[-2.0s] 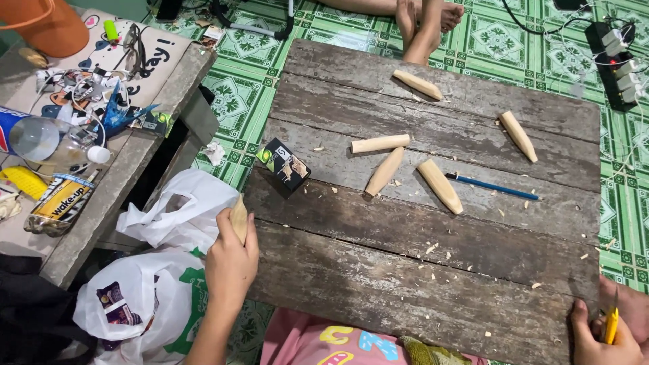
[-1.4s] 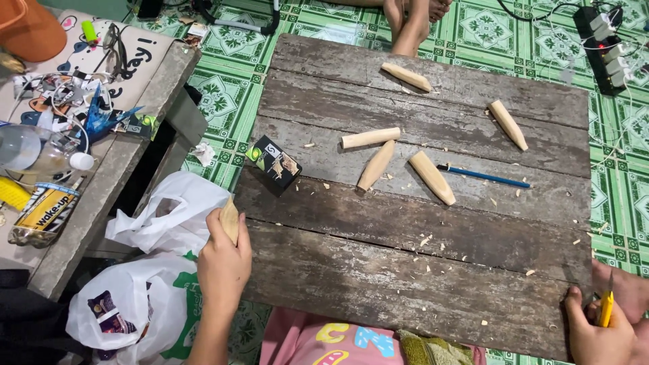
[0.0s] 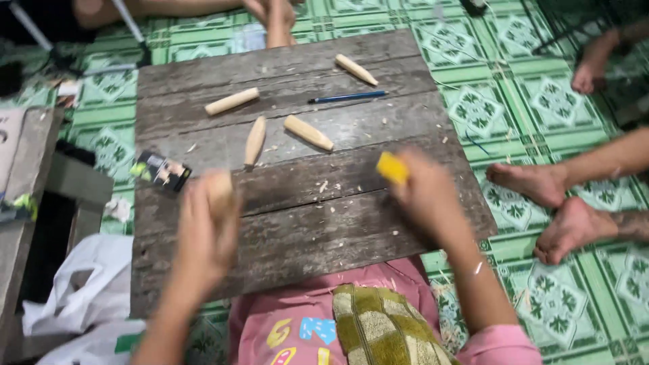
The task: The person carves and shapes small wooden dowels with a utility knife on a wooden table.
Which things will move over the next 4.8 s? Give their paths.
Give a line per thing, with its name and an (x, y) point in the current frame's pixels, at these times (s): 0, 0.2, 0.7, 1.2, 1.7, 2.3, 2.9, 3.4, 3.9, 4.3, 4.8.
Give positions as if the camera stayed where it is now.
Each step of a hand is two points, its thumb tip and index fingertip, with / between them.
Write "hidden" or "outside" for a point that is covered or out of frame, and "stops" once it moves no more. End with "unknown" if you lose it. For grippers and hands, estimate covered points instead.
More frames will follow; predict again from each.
tapered wooden dowel: (220, 193) (200, 105) (257, 133) (264, 131) (298, 166) (299, 160) (300, 165) stops
yellow utility knife: (392, 168) (408, 99) (372, 121) (373, 113) (324, 154) (321, 166) (319, 163) (319, 167) stops
left hand: (237, 203)/(221, 180) (213, 113)/(197, 91) (252, 147)/(257, 123) (272, 141)/(265, 118) (319, 177)/(302, 145) (321, 181)/(308, 150) (319, 174)/(308, 155) (323, 178)/(310, 152) (326, 179)/(315, 161) (327, 182)/(315, 166) (324, 177)/(312, 165)
right hand: (392, 179)/(395, 169) (403, 105)/(400, 90) (372, 129)/(365, 115) (371, 119)/(370, 109) (320, 162)/(317, 145) (322, 159)/(338, 165) (324, 152)/(335, 169) stops

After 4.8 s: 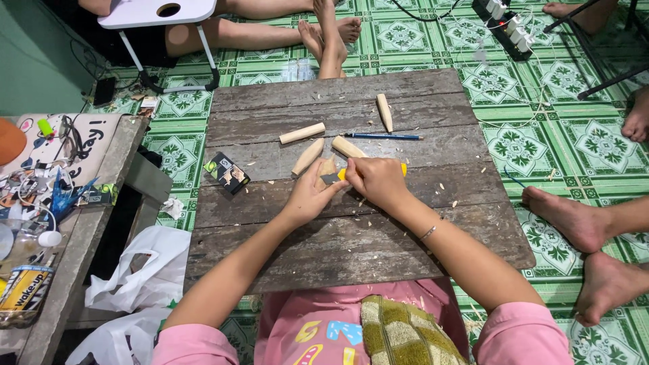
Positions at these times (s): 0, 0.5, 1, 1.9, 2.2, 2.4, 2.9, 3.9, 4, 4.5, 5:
left hand: (347, 182)/(336, 171) (348, 188)/(336, 171) (344, 180)/(335, 171) (348, 191)/(339, 173) (344, 181)/(336, 171) (348, 187)/(338, 171) (345, 180)/(335, 169) (333, 176)/(328, 151) (334, 187)/(329, 156) (346, 188)/(336, 150) (344, 181)/(334, 157)

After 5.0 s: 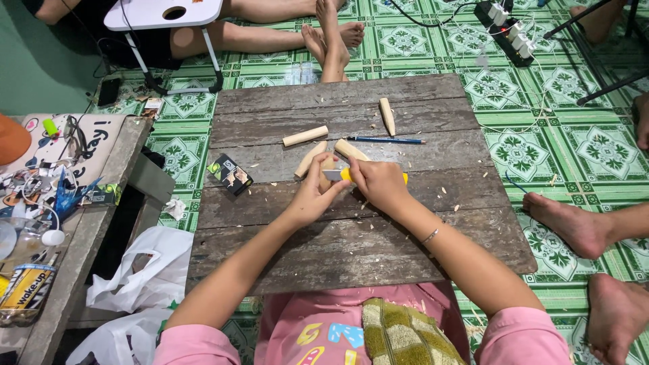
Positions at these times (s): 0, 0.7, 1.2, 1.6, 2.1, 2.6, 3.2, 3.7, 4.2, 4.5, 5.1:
left hand: (347, 184)/(336, 160) (347, 190)/(334, 159) (348, 184)/(332, 151) (338, 181)/(321, 142) (341, 194)/(335, 157) (344, 196)/(335, 157) (349, 198)/(334, 164) (348, 197)/(335, 164) (348, 195)/(331, 157) (349, 194)/(334, 159) (352, 188)/(337, 164)
right hand: (350, 162)/(362, 181) (351, 164)/(362, 181) (351, 164)/(361, 182) (359, 152)/(368, 174) (345, 169)/(358, 185) (342, 171)/(355, 187) (346, 170)/(360, 189) (344, 167)/(356, 184) (347, 170)/(360, 186) (345, 171)/(360, 188) (349, 167)/(362, 190)

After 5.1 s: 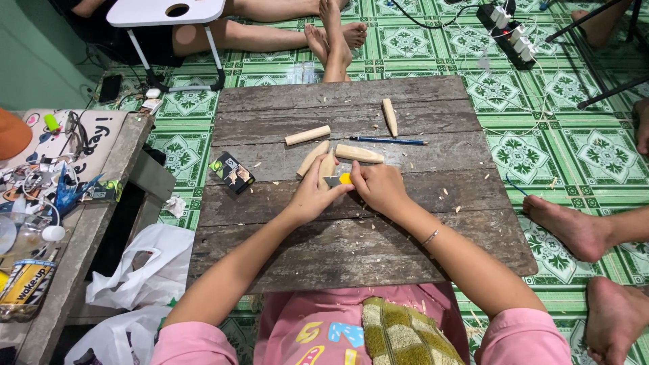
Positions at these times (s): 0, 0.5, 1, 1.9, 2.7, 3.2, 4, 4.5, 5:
left hand: (354, 187)/(340, 164) (351, 196)/(335, 162) (351, 195)/(336, 158) (357, 199)/(342, 168) (355, 186)/(336, 161) (344, 176)/(329, 155) (357, 195)/(340, 157) stops
right hand: (352, 166)/(364, 190) (350, 168)/(366, 188) (349, 171)/(367, 190) (352, 168)/(367, 190) (355, 165)/(366, 189) (361, 156)/(366, 186) (351, 171)/(367, 189) stops

